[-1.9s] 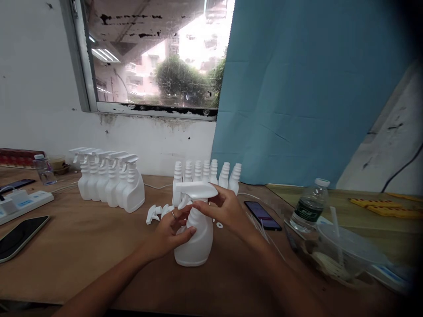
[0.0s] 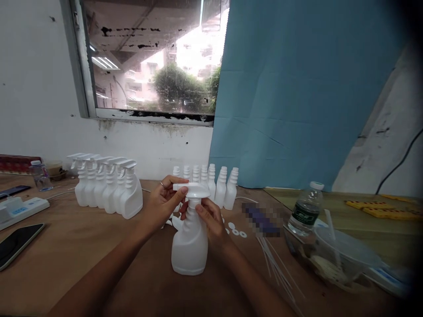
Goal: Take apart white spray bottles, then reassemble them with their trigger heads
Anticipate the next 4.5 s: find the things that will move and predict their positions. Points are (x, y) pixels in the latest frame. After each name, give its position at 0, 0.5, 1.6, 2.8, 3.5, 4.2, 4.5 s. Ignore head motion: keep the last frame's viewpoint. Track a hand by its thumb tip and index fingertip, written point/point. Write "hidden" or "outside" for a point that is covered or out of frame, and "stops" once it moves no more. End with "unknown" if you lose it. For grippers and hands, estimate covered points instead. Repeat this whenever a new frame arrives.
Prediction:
white spray bottle body: (190, 247) (189, 247) (190, 248) (190, 251) (148, 194) (138, 196) (138, 196)
white trigger spray head: (193, 192) (191, 196) (193, 198) (191, 199) (138, 159) (131, 164) (132, 165)
left hand: (189, 189)/(187, 186) (187, 193)/(187, 189) (189, 196)/(189, 191) (167, 216)/(165, 197) (147, 208)/(141, 197) (136, 202)/(128, 195) (136, 202)/(128, 193)
right hand: (197, 206)/(189, 204) (195, 205)/(191, 199) (189, 210)/(192, 202) (185, 210)/(182, 216) (212, 225)/(212, 212) (217, 239)/(212, 236) (218, 238)/(215, 240)

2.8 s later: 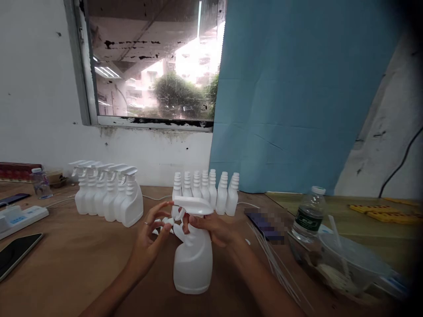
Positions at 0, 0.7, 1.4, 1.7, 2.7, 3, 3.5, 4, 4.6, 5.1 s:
white spray bottle body: (193, 262) (149, 200) (138, 202) stops
white trigger spray head: (194, 208) (139, 166) (131, 170) stops
white trigger spray head: hidden (151, 227) (151, 227) (151, 227) (161, 247) (188, 276) stops
small white ring washer: hidden (210, 238) (210, 238) (210, 238) (210, 257) (200, 263) (189, 265) (188, 269) hidden hidden
thin translucent dip tube: hidden hidden hidden hidden hidden hidden hidden hidden (268, 258) (239, 222)
left hand: (168, 223)/(166, 204) (147, 215)/(142, 204) (136, 208)/(128, 201) (136, 208)/(128, 200) (164, 248)/(159, 246) (190, 283)/(189, 265) (186, 283)/(190, 276) (185, 285)/(190, 281) (184, 282)/(189, 270) (185, 283)/(186, 262)
right hand: (187, 217)/(184, 224) (214, 233)/(214, 219) (220, 247)/(214, 244) (220, 245)/(217, 248) (212, 257)/(212, 262) (207, 268)/(195, 262) (198, 281)/(188, 270) (199, 277)/(189, 274) (269, 260)/(271, 268) (240, 230)/(243, 219)

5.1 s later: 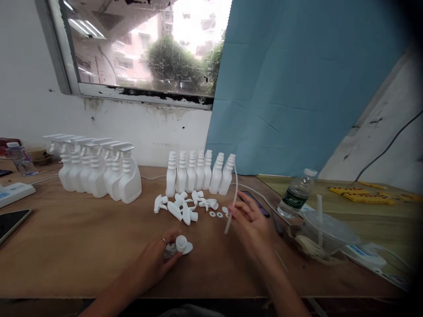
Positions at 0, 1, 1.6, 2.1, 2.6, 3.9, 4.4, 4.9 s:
white spray bottle body: (171, 176) (171, 176) (171, 176) (171, 176) (171, 176) (162, 178) (176, 195) (193, 233)
white trigger spray head: (180, 247) (178, 248) (177, 247) (172, 249) (177, 247) (342, 197) (260, 188) (197, 182)
thin translucent dip tube: (234, 199) (182, 217) (181, 211) (179, 217) (178, 221) (261, 177) (224, 191) hidden
left hand: (178, 252)/(180, 235) (178, 252)/(181, 242) (179, 252)/(180, 241) (179, 252)/(179, 247) (177, 251)/(179, 242) (163, 184)/(164, 168) (174, 203)/(184, 187) (186, 238)/(190, 214)
right hand: (235, 206)/(237, 196) (184, 210)/(190, 229) (176, 215)/(173, 222) (181, 206)/(184, 229) (188, 219)/(182, 214) (327, 208)/(316, 186) (262, 198)/(254, 186) (203, 187)/(197, 185)

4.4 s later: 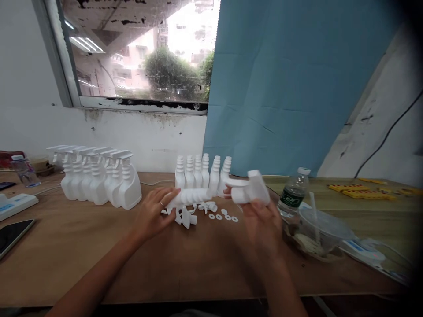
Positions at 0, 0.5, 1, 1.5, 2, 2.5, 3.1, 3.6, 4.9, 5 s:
white spray bottle body: (173, 199) (190, 236) (187, 238) (189, 239) (187, 239) (188, 240) (159, 237) (139, 193) stops
white trigger spray head: (250, 188) (192, 185) (190, 186) (192, 188) (190, 189) (190, 189) (153, 186) (135, 159) stops
white trigger spray head: (159, 208) (159, 208) (159, 208) (159, 208) (159, 208) (159, 208) (159, 208) (159, 208) (177, 248) (182, 250)
small white ring washer: (211, 216) (211, 216) (211, 216) (211, 216) (211, 216) (211, 216) (211, 216) (211, 216) (191, 241) (191, 242)
left hand: (172, 207)/(181, 191) (183, 240)/(187, 217) (189, 186)/(190, 180) (188, 187)/(191, 181) (186, 187)/(189, 181) (166, 200)/(166, 186) (146, 244)/(144, 233) (137, 202)/(128, 196) (172, 253)/(173, 254) (176, 258)/(177, 260)
right hand: (251, 197)/(244, 186) (196, 189)/(191, 188) (195, 195)/(189, 196) (187, 204)/(188, 187) (189, 201)/(187, 193) (182, 211)/(181, 208) (168, 223)/(167, 197) (226, 216)/(221, 218) (198, 246)/(193, 248) (198, 246)/(191, 247)

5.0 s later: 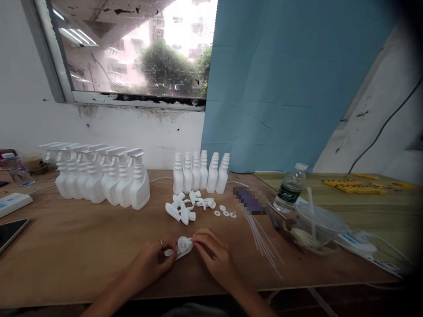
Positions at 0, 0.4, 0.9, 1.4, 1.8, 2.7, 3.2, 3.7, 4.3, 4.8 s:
white trigger spray head: (181, 247) (181, 252) (183, 251) (184, 253) (184, 252) (181, 252) (180, 253) (180, 253) (178, 255) (195, 242)
thin translucent dip tube: hidden hidden hidden hidden (255, 226) (185, 222) (185, 222) (183, 224) (180, 222) (177, 221)
left hand: (175, 255)/(176, 257) (174, 257)/(177, 253) (179, 263)/(188, 249) (178, 263)/(184, 252) (177, 263)/(183, 252) (176, 263)/(181, 246) (175, 262)/(181, 245) (176, 263)/(182, 247) (177, 264)/(181, 252) (194, 240)/(192, 238)
right hand: (197, 243)/(190, 244) (194, 252)/(184, 252) (188, 258)/(183, 250) (201, 247)/(196, 230) (256, 228)/(257, 232) (191, 202)/(191, 220) (190, 204)/(194, 224) (187, 207)/(192, 226) (177, 216)/(183, 234) (210, 237)/(191, 233)

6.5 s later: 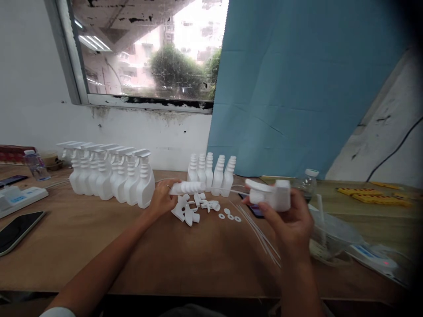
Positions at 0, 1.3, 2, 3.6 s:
white spray bottle body: (173, 190) (182, 235) (183, 238) (181, 243)
white trigger spray head: (270, 195) (185, 181) (183, 185) hidden
left hand: (174, 195)/(181, 183) (184, 177)/(180, 166) (179, 181)/(176, 180) (168, 247)/(171, 227)
right hand: (257, 202)/(270, 190) (188, 192)/(180, 196) (184, 198)/(184, 186) unknown

